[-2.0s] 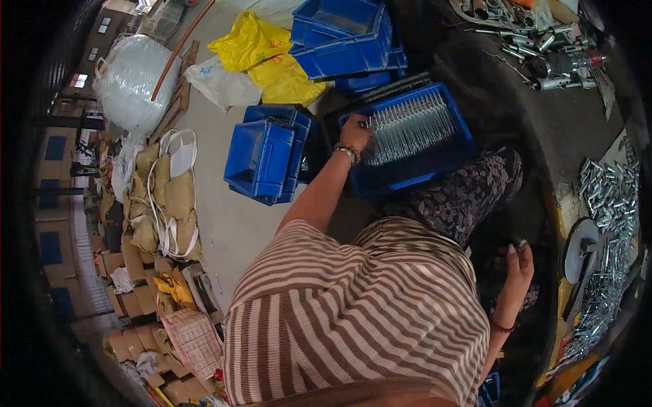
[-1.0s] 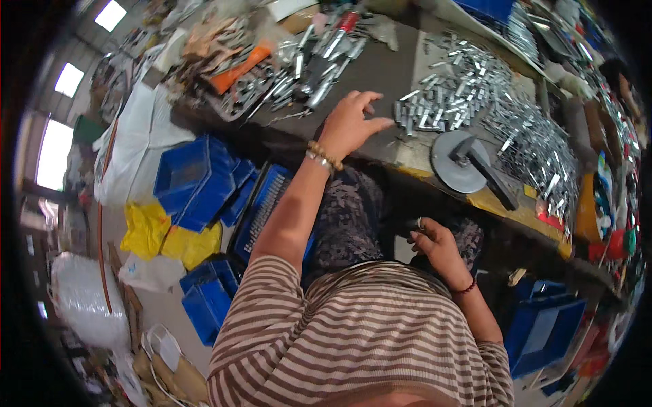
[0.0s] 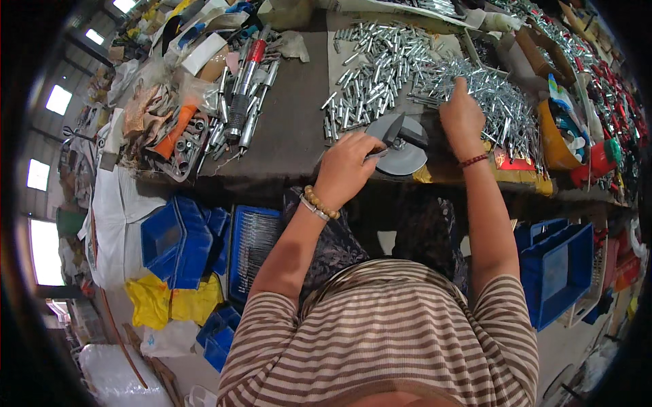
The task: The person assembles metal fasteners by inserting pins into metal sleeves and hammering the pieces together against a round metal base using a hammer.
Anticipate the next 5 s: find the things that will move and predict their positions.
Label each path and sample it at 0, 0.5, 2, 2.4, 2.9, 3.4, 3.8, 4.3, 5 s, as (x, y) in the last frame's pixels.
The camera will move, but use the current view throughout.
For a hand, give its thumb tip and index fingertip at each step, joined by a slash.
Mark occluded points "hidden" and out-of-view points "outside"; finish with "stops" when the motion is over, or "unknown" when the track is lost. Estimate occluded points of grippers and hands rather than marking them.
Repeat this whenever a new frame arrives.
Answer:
left hand: (376, 159)/(378, 145) (376, 163)/(373, 156) (379, 165)/(376, 159) (380, 165)/(377, 158) (361, 163)/(370, 156) (367, 161)/(370, 158) (378, 163)/(375, 158) stops
right hand: (452, 100)/(458, 86) (418, 171)/(420, 166) (442, 128)/(447, 121) (399, 160)/(406, 153) (396, 161)/(392, 157) (395, 163)/(390, 157) (427, 149)/(427, 134) (441, 169)/(434, 157) (432, 154)/(428, 136)

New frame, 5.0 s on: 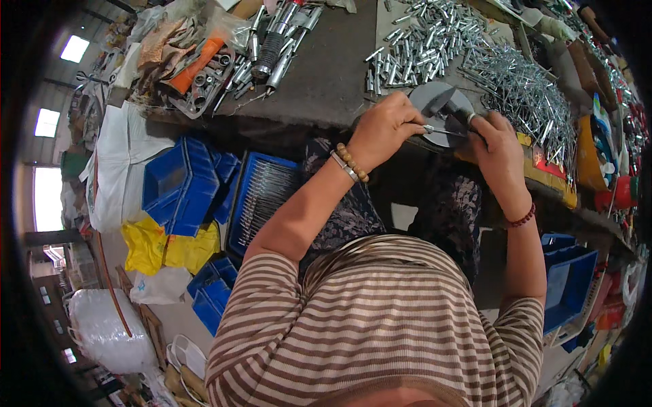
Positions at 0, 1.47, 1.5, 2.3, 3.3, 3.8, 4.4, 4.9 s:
silver metal sleeve: (425, 128) (253, 227) (251, 229) hidden hidden hidden hidden hidden
thin metal pin: (450, 133) (271, 238) (270, 240) hidden hidden hidden hidden hidden
silver metal sleeve: hidden hidden hidden hidden (368, 94) (413, 115) (425, 126) (425, 127)
left hand: (420, 130)/(419, 123) (263, 221)/(252, 219) (258, 226)/(249, 225) (245, 162)/(242, 160) (380, 100)/(373, 82) (413, 119)/(412, 111) (420, 128)/(418, 123) (419, 130)/(417, 125)
right hand: (475, 133)/(476, 114) (406, 188)/(403, 172) (406, 188)/(404, 173) (395, 202)/(392, 195) (493, 91)/(492, 91) (487, 95)/(490, 88) (453, 139)/(458, 134) (446, 135)/(451, 130)

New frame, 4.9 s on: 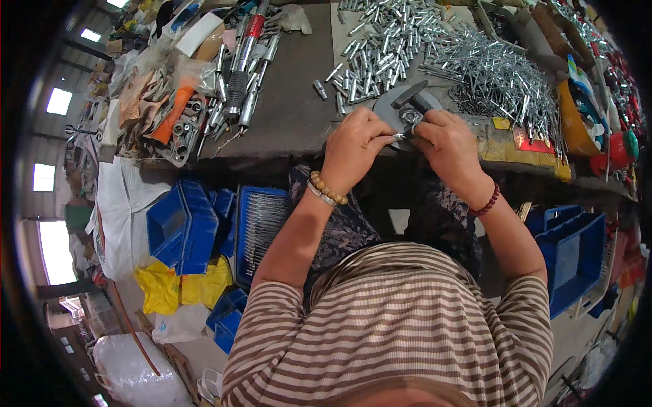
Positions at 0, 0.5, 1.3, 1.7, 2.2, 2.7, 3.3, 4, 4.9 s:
black hammer: (425, 107) (425, 107) (425, 107) (447, 107) (467, 107) (453, 127) (429, 115) (435, 122) (435, 122)
silver metal sleeve: (396, 135) (397, 137) (399, 132) (400, 112) (410, 98) (399, 136) (399, 136) (400, 132) (257, 256)
thin metal pin: (410, 136) (425, 141) (411, 134) (416, 136) (422, 138) (428, 140) (423, 139) (414, 162) (275, 262)
left hand: (390, 139)/(387, 135) (391, 139)/(389, 133) (393, 137)/(392, 132) (390, 135)/(392, 131) (417, 130)/(413, 128) (394, 140)/(391, 133) (391, 138)/(388, 133) (387, 144)/(377, 118) (263, 249)/(258, 248)
right hand: (419, 138)/(422, 132) (454, 98)/(457, 92) (416, 130)/(416, 106) (419, 122)/(403, 102) (474, 117)/(472, 98) (462, 152)/(463, 139) (445, 133)/(445, 126) (419, 179)/(423, 175) (385, 201)/(381, 189)

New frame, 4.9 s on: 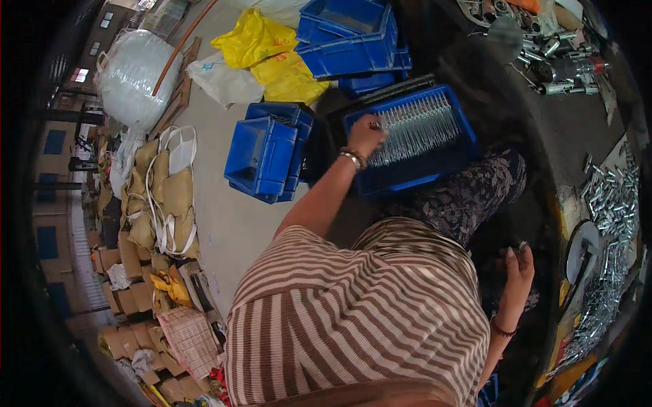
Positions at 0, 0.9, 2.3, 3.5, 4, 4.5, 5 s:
silver metal sleeve: (588, 163) (588, 163) (570, 236) (570, 244) (566, 247) stops
left hand: (389, 131)/(381, 123) (406, 79)/(404, 78) (564, 235)/(571, 233) (567, 242)/(570, 237) (561, 241)/(568, 237) stops
right hand: (511, 251)/(514, 239) (500, 253)/(502, 244) (598, 255)/(599, 252) (564, 281)/(569, 283) (561, 278)/(568, 279) stops

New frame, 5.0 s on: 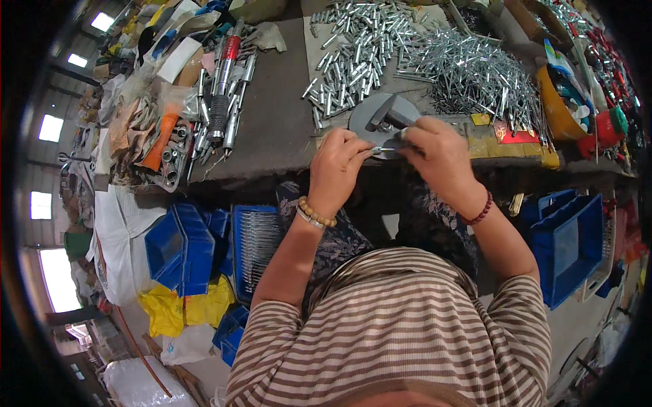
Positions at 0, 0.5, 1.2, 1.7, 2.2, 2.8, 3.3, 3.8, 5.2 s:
black hammer: (401, 122) (401, 122) (401, 122) (401, 122) (401, 122) (401, 122) (401, 122) (401, 122) (417, 140)
right hand: (409, 149)/(410, 140) (430, 97)/(435, 90) (386, 141)/(376, 120) (393, 144)/(385, 121) (392, 142)/(390, 123) (393, 141)/(390, 119) (391, 143)/(378, 130) (392, 140)/(389, 127) (433, 163)/(423, 149)

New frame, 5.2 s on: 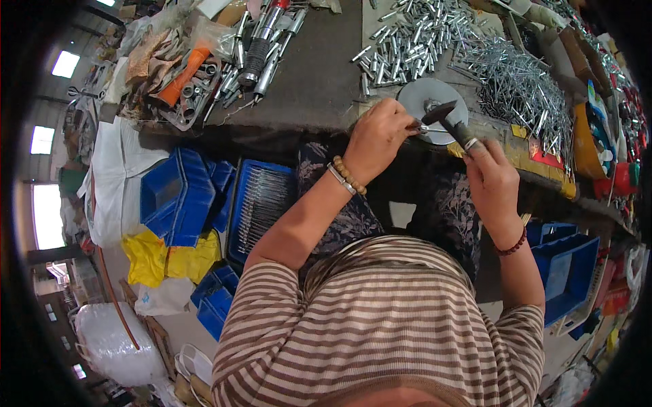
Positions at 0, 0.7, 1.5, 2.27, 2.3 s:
silver metal sleeve: (420, 128) (420, 127) (267, 206) (246, 242) (246, 241)
thin metal pin: (441, 130) (434, 156) (289, 221) (266, 252) (266, 250)
left hand: (410, 130)/(411, 122) (408, 134)/(413, 111) (277, 208)/(264, 201) (245, 241)/(238, 242) (247, 240)/(240, 241)
right hand: (471, 159)/(467, 143) (437, 171)/(448, 165) (399, 188)/(397, 171) (395, 195)/(392, 185) (394, 195)/(391, 185)

